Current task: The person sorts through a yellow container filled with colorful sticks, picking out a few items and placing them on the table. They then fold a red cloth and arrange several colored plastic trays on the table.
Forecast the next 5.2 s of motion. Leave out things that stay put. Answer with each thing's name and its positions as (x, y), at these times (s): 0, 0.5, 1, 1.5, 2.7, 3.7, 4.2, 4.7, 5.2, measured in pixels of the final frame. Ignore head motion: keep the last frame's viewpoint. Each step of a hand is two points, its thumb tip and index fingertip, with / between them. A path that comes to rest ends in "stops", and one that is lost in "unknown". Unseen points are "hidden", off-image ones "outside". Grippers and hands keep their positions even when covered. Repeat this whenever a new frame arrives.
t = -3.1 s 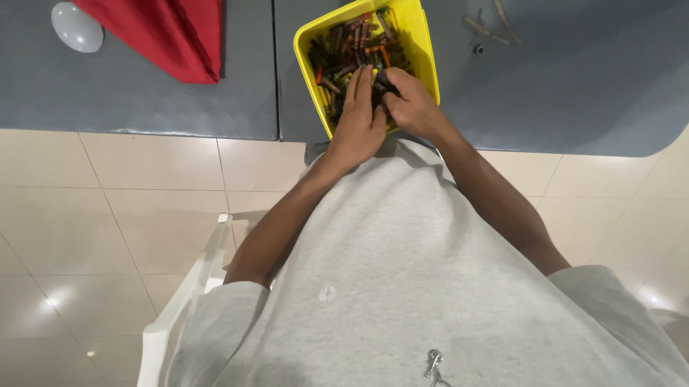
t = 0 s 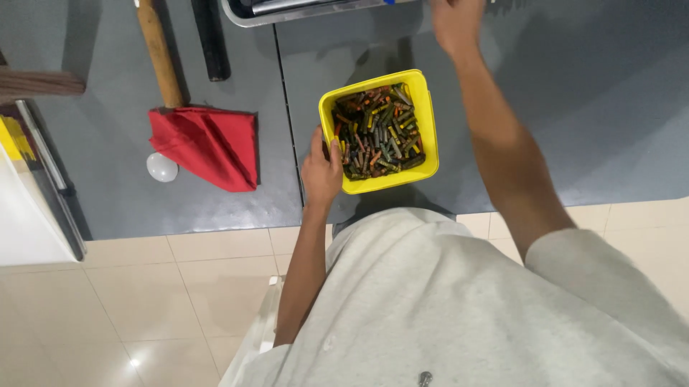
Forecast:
yellow tub of colorful sticks: (379, 131) (383, 130) (384, 142) (373, 143) (379, 139) (501, 152) (532, 140) (556, 141) (583, 112)
short beige strip: hidden (475, 111) (423, 12) hidden hidden hidden hidden hidden hidden
left hand: (334, 141)/(321, 126) (338, 138)/(326, 120) (341, 148)/(329, 131) (335, 152)/(329, 132) (346, 153)/(331, 135) (444, 165)/(437, 134) (443, 208)/(448, 188) (419, 203)/(416, 182) (547, 185)/(523, 150)
right hand: outside (475, 132)/(483, 127) (429, 15)/(436, 11) (366, 165)/(387, 128) (427, 147)/(434, 137) (542, 167)/(543, 151) (573, 150)/(573, 140) (597, 155)/(591, 145) (629, 135)/(676, 132)

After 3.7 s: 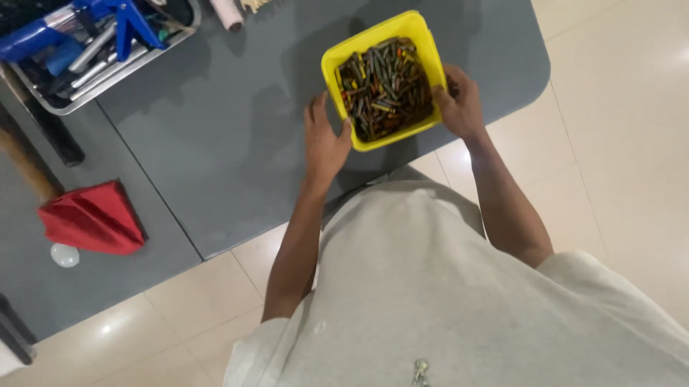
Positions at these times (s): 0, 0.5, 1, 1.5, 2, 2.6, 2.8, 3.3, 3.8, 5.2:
yellow tub of colorful sticks: (384, 82) (426, 56) (450, 47) (465, 7) outside (298, 37) stops
red cloth: (94, 218) (94, 218) (94, 218) (94, 218) (94, 218) (65, 317) (69, 284) (120, 263) (135, 243) (224, 174)
left hand: (345, 118)/(322, 92) (370, 158)/(367, 137) (351, 163)/(341, 144) (460, 93)/(431, 69) (331, 215)/(327, 209) (168, 254)/(152, 265) (165, 237)/(154, 245) (194, 237)/(195, 234) (153, 246)/(150, 247) (199, 233)/(201, 231)
right hand: (436, 78)/(431, 63) (472, 48)/(468, 39) (496, 43)/(489, 35) (519, 9)/outside (427, 42)/(428, 24) (321, 75)/(315, 58) (266, 127)/(263, 123) (165, 210)/(180, 204) (192, 208)/(196, 206) (236, 183)/(238, 171)

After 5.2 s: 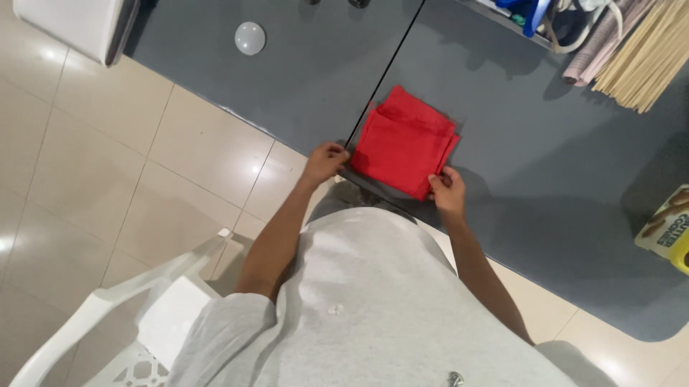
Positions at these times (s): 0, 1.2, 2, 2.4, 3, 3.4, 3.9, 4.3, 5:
red cloth: (406, 143) (447, 130) stops
white plastic bulb dome: (250, 38) (237, 35) (460, 190) (615, 270) hidden hidden hidden hidden hidden
clear tube of brown sticks: hidden hidden outside outside outside outside outside outside (328, 45)
left hand: (347, 154)/(344, 151) (197, 234)/(204, 232) (257, 183)/(256, 181) (305, 215)/(304, 214) (318, 203)/(316, 201) (296, 207)/(294, 206) (233, 214)/(234, 215) (212, 192)/(216, 193) (201, 184)/(202, 186)
right hand: (430, 176)/(437, 169) (266, 66)/(263, 25) (432, 188)/(462, 177) (595, 263)/(614, 263) (607, 166)/(644, 172) (353, 181)/(346, 172) outside outside (329, 36)/(337, 20)

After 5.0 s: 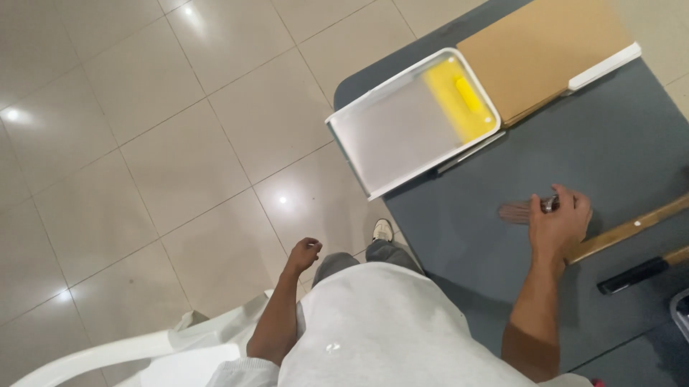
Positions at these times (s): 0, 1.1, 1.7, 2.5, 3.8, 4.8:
clear tube of brown sticks: (530, 210) (387, 365) outside outside outside hidden
left hand: (320, 243)/(317, 242) (356, 275)/(364, 256) outside outside outside outside
right hand: (533, 200)/(552, 192) (400, 352)/(434, 347) outside outside outside outside

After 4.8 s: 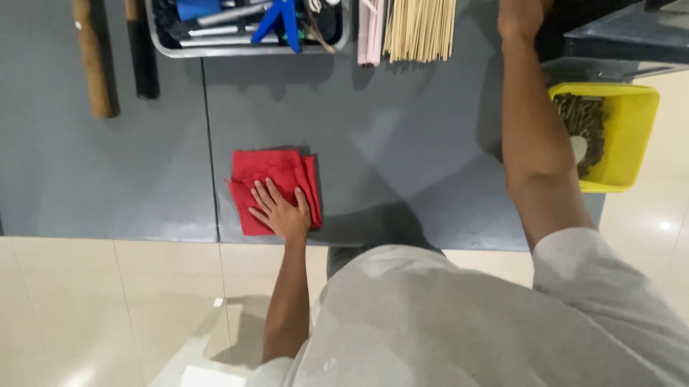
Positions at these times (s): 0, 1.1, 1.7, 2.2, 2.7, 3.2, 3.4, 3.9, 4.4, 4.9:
left hand: (298, 188)/(265, 179) (306, 179)/(277, 170) (309, 172)/(278, 164) (282, 195)/(269, 178) (239, 291)/(242, 291) (192, 315)/(195, 312) (119, 327)/(125, 320) outside/(6, 302) outside outside
right hand: outside (463, 43)/(485, 11) (433, 100)/(446, 66) (356, 134)/(363, 106) (197, 196)/(186, 187) (139, 207)/(130, 201) (16, 213)/(9, 208) outside outside outside

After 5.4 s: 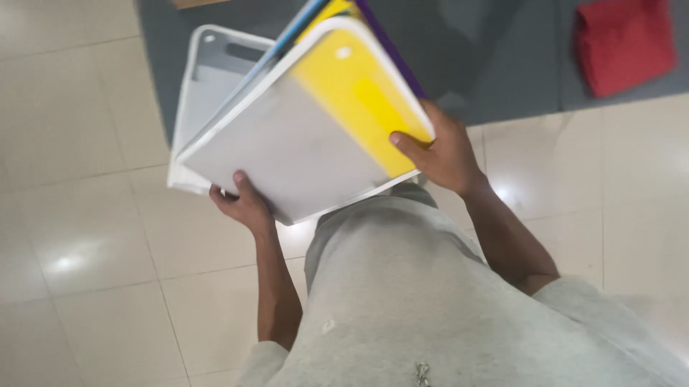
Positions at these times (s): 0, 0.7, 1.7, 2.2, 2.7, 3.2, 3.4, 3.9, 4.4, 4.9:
translucent file case with colored folders: (307, 124) (422, 87) (470, 74) (441, 74) (441, 74) (441, 74) (441, 74) (441, 74) (400, 89) (393, 84)
silver-white rod with black tip: (282, 44) (282, 44) (281, 64) (486, 51) outside outside hidden hidden hidden hidden
yellow folder: (361, 102) (473, 79) (534, 54) (515, 45) (515, 45) (515, 45) (515, 45) (515, 45) (461, 73) (459, 68)
left hand: (235, 175)/(218, 177) (333, 91)/(313, 85) (307, 96)/(300, 98) (470, 70)/(468, 57) outside outside outside outside (358, 138)/(321, 142) (351, 131)/(315, 124)
right hand: (392, 142)/(402, 109) (479, 92)/(484, 98) (542, 56)/(545, 49) (509, 40)/(508, 25) (554, 64)/(553, 58) (604, 25)/(598, 21) (602, 29)/(597, 25) (597, 19)/(591, 14) (462, 83)/(459, 78) (458, 82)/(455, 75)

